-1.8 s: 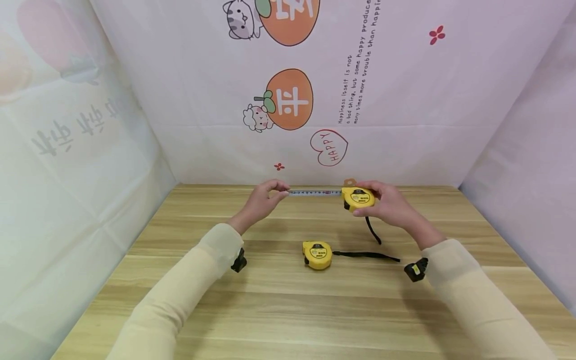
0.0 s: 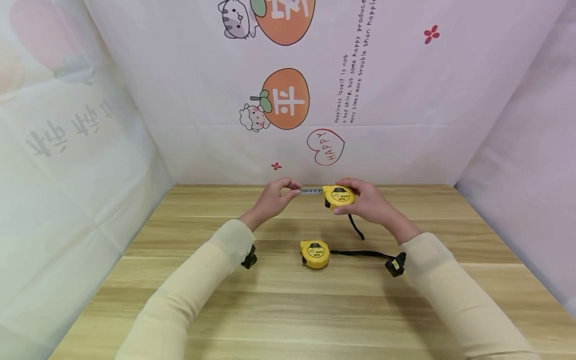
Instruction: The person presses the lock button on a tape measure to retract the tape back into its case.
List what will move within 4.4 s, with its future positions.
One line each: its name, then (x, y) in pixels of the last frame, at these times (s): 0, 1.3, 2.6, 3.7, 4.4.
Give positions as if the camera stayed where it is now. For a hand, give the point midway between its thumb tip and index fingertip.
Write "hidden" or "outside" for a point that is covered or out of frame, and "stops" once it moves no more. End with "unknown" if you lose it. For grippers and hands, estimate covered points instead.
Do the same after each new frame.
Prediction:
yellow tape measure: (339, 196) (331, 194) (327, 196) (324, 202) (318, 209)
left hand: (306, 190) (318, 188) (320, 191) (322, 203) (316, 211)
right hand: (340, 197) (333, 195) (328, 197) (326, 202) (323, 209)

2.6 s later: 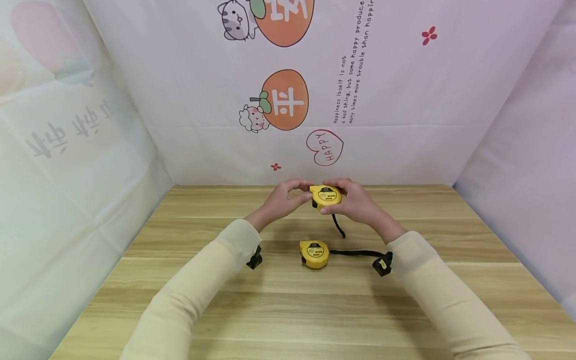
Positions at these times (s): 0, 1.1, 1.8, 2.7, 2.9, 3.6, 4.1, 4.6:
yellow tape measure: (326, 196) (323, 202) (317, 209) (315, 217) (315, 218) (313, 223) stops
left hand: (319, 191) (321, 203) (315, 211) (313, 217) (313, 219) (312, 223) stops
right hand: (327, 197) (325, 202) (323, 209) (320, 216) (319, 218) (318, 223) stops

